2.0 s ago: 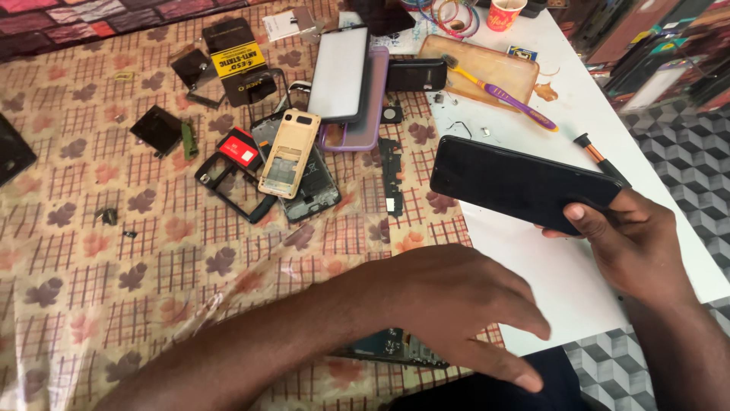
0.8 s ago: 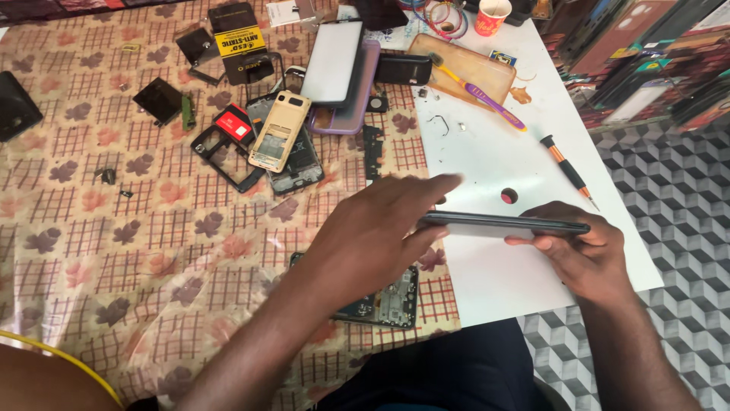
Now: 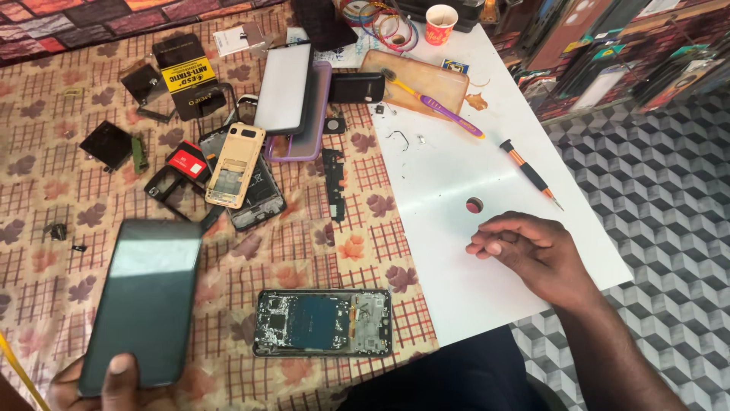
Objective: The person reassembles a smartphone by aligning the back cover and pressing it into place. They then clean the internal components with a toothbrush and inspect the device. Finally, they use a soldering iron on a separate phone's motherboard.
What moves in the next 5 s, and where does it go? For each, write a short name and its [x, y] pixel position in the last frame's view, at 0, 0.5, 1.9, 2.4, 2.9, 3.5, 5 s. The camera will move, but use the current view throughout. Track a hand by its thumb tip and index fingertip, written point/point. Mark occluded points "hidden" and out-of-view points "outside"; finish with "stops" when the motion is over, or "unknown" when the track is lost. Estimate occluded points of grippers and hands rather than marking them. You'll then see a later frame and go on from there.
black smartphone: [144, 306] [109, 313] [151, 307] stops
left hand: [130, 351]/[123, 335] [93, 361]/[96, 331] [150, 378]/[156, 354] [179, 398]/[183, 377] [189, 379]/[208, 363] [316, 405]/[311, 370] [274, 380]/[305, 377]
right hand: [489, 246]/[480, 234] [489, 246]/[479, 234] [477, 256]/[468, 244] [383, 292]/[380, 277] [269, 345]/[257, 329] outside/[223, 361] unknown

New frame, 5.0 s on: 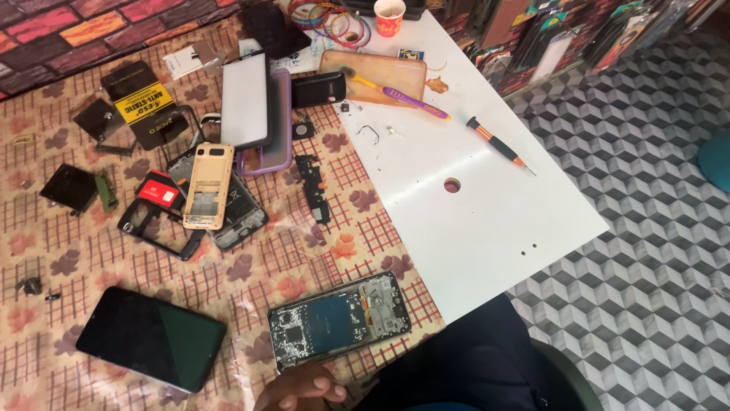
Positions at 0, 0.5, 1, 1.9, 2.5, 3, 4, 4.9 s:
black smartphone: [152, 339] [152, 339] [152, 339] [152, 339] [152, 339] [152, 339] [135, 330] [170, 345]
yellow soldering iron: hidden hidden [700, 176] [525, 200] [513, 209] [520, 209] stops
left hand: [284, 395]/[315, 385] [274, 395]/[311, 384] outside/[281, 388] [310, 409]/[288, 389] [313, 402]/[294, 379] outside [211, 358]/[172, 321] outside/[95, 398]

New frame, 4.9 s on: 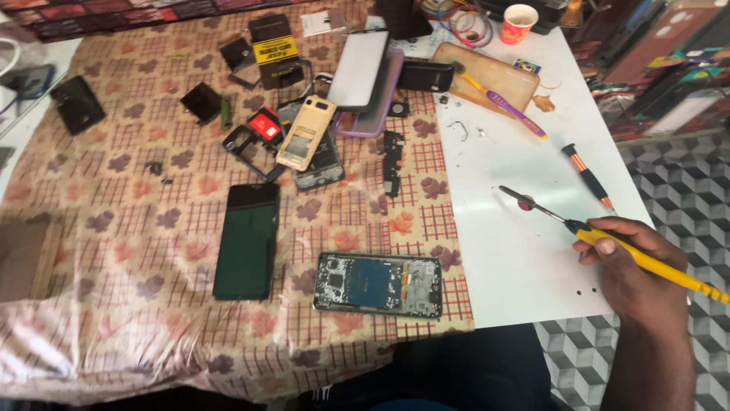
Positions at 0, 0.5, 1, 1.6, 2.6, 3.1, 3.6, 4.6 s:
black smartphone: [248, 241] [248, 241] [258, 232] [275, 244] [280, 252] [280, 252] [280, 252] hidden
opened smartphone chassis with blue panel: [378, 285] [378, 285] [378, 285] [378, 285] [378, 285] [378, 285] [378, 285] [376, 264]
left hand: [262, 307]/[199, 251] [290, 298]/[243, 226] [281, 249]/[247, 201] [288, 264]/[254, 205] [394, 189]/[481, 195] [474, 324]/[491, 245] [460, 317]/[444, 262] [413, 319]/[405, 248]
right hand: [599, 242]/[594, 229] [602, 235]/[597, 224] [603, 236]/[599, 222] [606, 238]/[603, 226] [597, 239]/[592, 224] [607, 231]/[600, 214] [592, 234]/[586, 214] [590, 236]/[584, 217]

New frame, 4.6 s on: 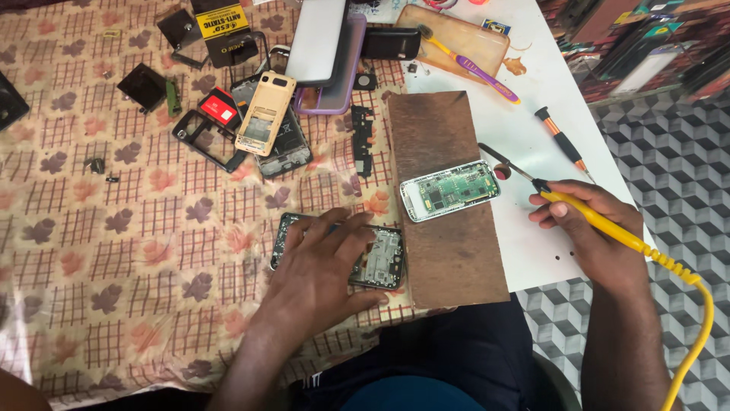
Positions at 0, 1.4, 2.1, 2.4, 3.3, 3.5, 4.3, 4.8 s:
yellow soldering iron: [570, 204] [617, 206] [623, 206] [644, 206] [679, 227] [675, 230] [681, 231] [673, 232]
opened smartphone chassis with blue panel: [339, 251] [267, 236] stops
small white phone with green motherboard: [449, 191] [452, 188] [444, 199] [441, 196] [433, 201] stops
left hand: [382, 304]/[370, 230] [428, 229]/[424, 173] [400, 248]/[476, 168] [431, 261]/[438, 169] [375, 295]/[352, 190] [326, 308]/[318, 225] [341, 287]/[330, 236] [378, 326]/[361, 304]
right hand: [557, 205]/[551, 186] [604, 199]/[600, 189] [625, 197]/[618, 192] [642, 202]/[635, 202] [699, 234]/[676, 235] [691, 236]/[667, 237] [694, 243]/[674, 239] [681, 232]/[670, 231]

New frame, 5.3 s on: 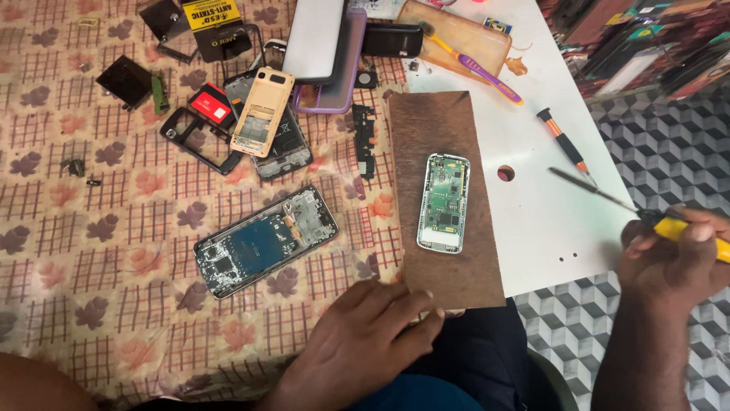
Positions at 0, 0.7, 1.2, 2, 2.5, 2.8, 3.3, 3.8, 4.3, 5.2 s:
yellow soldering iron: [682, 232] [599, 237] [603, 245] [589, 250] [587, 250] [606, 242] [599, 219] [579, 220] [556, 218] [609, 219]
left hand: [428, 351]/[435, 319] [451, 306]/[436, 248] [451, 308]/[441, 252] [450, 296]/[429, 234] [449, 295]/[434, 233] [450, 294]/[430, 228] [451, 293]/[441, 239] [454, 296]/[438, 240] [453, 298]/[438, 243] [455, 295]/[445, 239]
right hand: [694, 236]/[670, 234] [603, 240]/[586, 228] [606, 249]/[590, 234] [574, 253]/[575, 233] [574, 253]/[575, 235] [591, 243]/[586, 225] [560, 215]/[569, 201] [550, 218]/[554, 207] [526, 222]/[531, 201] [578, 213]/[589, 197]

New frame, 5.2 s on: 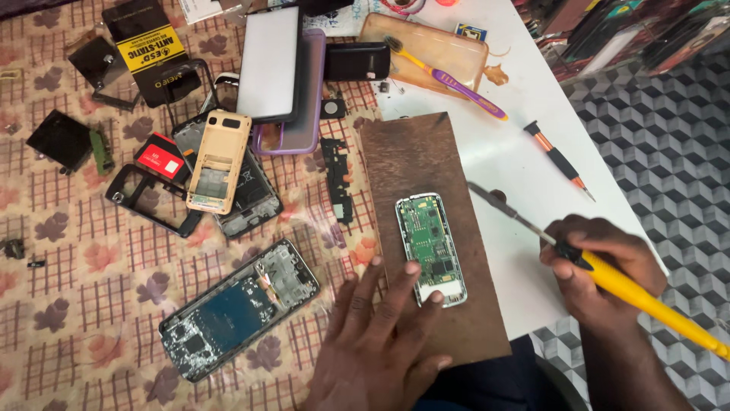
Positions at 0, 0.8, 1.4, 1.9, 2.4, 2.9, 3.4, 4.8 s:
yellow soldering iron: [598, 269] [609, 218] [650, 224] [638, 333] [601, 285] [634, 274] [595, 278] [581, 271]
black and orange screwdriver: [559, 159] [559, 159] [562, 164] [449, 290] [370, 336] [369, 351] [370, 328] [386, 352]
left hand: [444, 363]/[426, 300] [513, 313]/[475, 244] [462, 263]/[427, 206] [450, 330]/[449, 305] [374, 355]/[364, 336] [384, 354]/[366, 340] [378, 341]/[365, 325] [396, 358]/[381, 338]
right hand: [565, 264]/[574, 244] [587, 208]/[594, 187] [596, 213]/[620, 203] [579, 325]/[595, 306] [544, 281]/[555, 272] [697, 270]/[640, 251] [614, 298]/[621, 283] [602, 288]/[596, 272]

